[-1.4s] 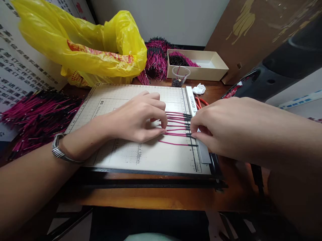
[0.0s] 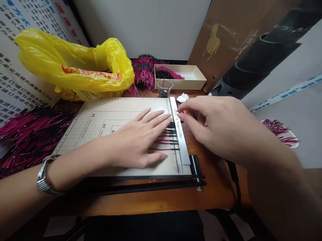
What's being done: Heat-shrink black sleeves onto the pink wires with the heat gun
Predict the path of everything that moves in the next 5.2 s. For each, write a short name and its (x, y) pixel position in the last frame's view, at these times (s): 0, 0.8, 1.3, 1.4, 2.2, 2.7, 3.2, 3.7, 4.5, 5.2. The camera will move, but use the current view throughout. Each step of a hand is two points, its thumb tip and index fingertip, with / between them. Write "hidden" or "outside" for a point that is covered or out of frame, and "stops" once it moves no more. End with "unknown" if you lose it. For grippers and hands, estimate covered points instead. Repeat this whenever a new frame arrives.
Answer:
pink wire with black sleeve: (167, 149) (151, 144) (152, 149) (154, 154) (156, 156) stops
pink wire with black sleeve: (166, 143) (153, 139) (150, 138) stops
bunch of pink wires with black sleeves: (170, 125) (151, 119) (143, 120) stops
left hand: (167, 154)/(173, 120) (148, 134)/(146, 116) (145, 146)/(147, 151) (146, 149)/(149, 155) (149, 154)/(153, 156) (150, 154)/(153, 158) (150, 155)/(153, 159) stops
right hand: (184, 115)/(180, 118) (172, 150)/(171, 133) (161, 164)/(163, 142) (163, 175)/(164, 147) (169, 186)/(162, 156) (167, 182)/(163, 160) (167, 181)/(163, 159) (169, 180)/(163, 160) (164, 186)/(161, 159) (172, 189)/(165, 159)

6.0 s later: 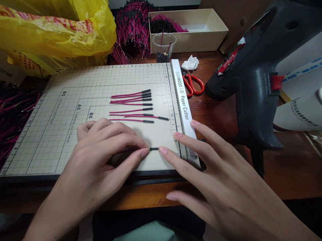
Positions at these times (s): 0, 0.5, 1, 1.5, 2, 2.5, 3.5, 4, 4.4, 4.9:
pink wire with black sleeve: (134, 120) (134, 120) (142, 123) (149, 125) (147, 140) stops
left hand: (146, 147)/(148, 153) (146, 146)/(148, 153) (143, 145)/(145, 152) (141, 121)/(144, 127) (141, 134)/(142, 143) (141, 135)/(143, 145) (143, 136)/(144, 141) (141, 138)/(143, 145) (141, 137)/(141, 146) (143, 139)/(142, 147)
right hand: (170, 185)/(161, 151) (170, 184)/(161, 151) (174, 181)/(163, 150) (171, 180)/(165, 144) (166, 178)/(158, 139) (165, 177)/(159, 141) (161, 190)/(160, 138) (161, 191)/(159, 140) (162, 185)/(159, 140) (161, 189)/(158, 142)

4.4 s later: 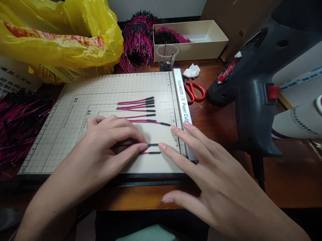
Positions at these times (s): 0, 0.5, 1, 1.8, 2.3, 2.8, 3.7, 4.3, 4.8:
pink wire with black sleeve: (152, 123) (152, 123) (152, 123) (152, 123) (152, 123) (163, 126) (145, 136) (149, 136) (150, 137)
left hand: (144, 141)/(144, 149) (146, 143)/(145, 151) (145, 142)/(145, 149) (144, 141)/(141, 148) (146, 145)/(147, 149) (158, 121)/(156, 131) (140, 133)/(139, 140) (145, 134)/(143, 139) (147, 135)/(144, 140)
right hand: (163, 188)/(161, 144) (161, 192)/(160, 146) (162, 194)/(160, 147) (160, 196)/(160, 146) (166, 188)/(161, 145) (166, 186)/(161, 145) (159, 185)/(163, 143) (161, 196)/(159, 138) (161, 208)/(160, 137)

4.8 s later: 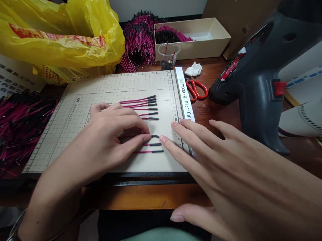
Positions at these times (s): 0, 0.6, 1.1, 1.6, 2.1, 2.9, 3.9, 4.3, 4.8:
pink wire with black sleeve: (149, 118) (149, 118) (149, 118) (149, 118) (149, 118) (149, 118) (152, 122) (151, 128) (152, 131)
left hand: (149, 134)/(147, 139) (150, 135)/(149, 141) (151, 136)/(148, 141) (149, 136)/(147, 141) (149, 132)/(146, 135) (148, 135)/(145, 139) (149, 118)/(145, 126) (148, 124)/(145, 131) (149, 128)/(146, 135)
right hand: (165, 207)/(163, 136) (167, 205)/(164, 138) (164, 198)/(165, 138) (165, 193)/(163, 137) (165, 188)/(167, 139) (164, 188)/(166, 141) (164, 188)/(161, 131) (165, 185)/(161, 140) (166, 179)/(162, 132)

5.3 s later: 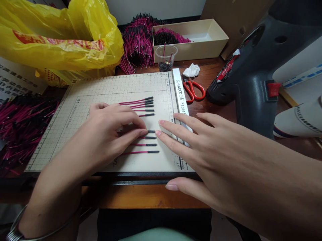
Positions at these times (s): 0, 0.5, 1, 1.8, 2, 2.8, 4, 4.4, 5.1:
pink wire with black sleeve: (149, 131) (149, 132) (149, 132) (135, 133) (135, 133) (149, 132) stops
left hand: (146, 128)/(144, 135) (146, 130)/(144, 136) (145, 129)/(144, 135) (137, 81)/(130, 90) unknown
right hand: (157, 175)/(157, 134) (159, 179)/(157, 134) (159, 178)/(158, 135) (161, 176)/(160, 129) (162, 170)/(162, 121) (161, 184)/(160, 133) (159, 176)/(160, 134) (162, 177)/(160, 132) (162, 173)/(160, 135)

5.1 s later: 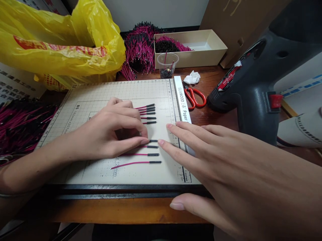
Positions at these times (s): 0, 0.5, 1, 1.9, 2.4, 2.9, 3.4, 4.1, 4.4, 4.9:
pink wire with black sleeve: (148, 123) (148, 123) (150, 122) (151, 131) (151, 131) (151, 131) (151, 134) (152, 134) (150, 134) (150, 134)
left hand: (147, 139)/(144, 143) (147, 139)/(143, 143) (146, 121)/(143, 125) (148, 129)/(145, 133) (148, 128)/(144, 133) (149, 128)/(144, 133) (148, 132)/(145, 137) (149, 133)/(146, 136) (149, 126)/(144, 130) (148, 117)/(146, 122)
right hand: (166, 188)/(161, 144) (160, 192)/(162, 142) (162, 170)/(162, 125) (165, 174)/(160, 132) (163, 174)/(159, 133) (163, 171)/(158, 132) (164, 174)/(161, 133) (165, 171)/(165, 129) (164, 169)/(164, 126) (160, 165)/(158, 122)

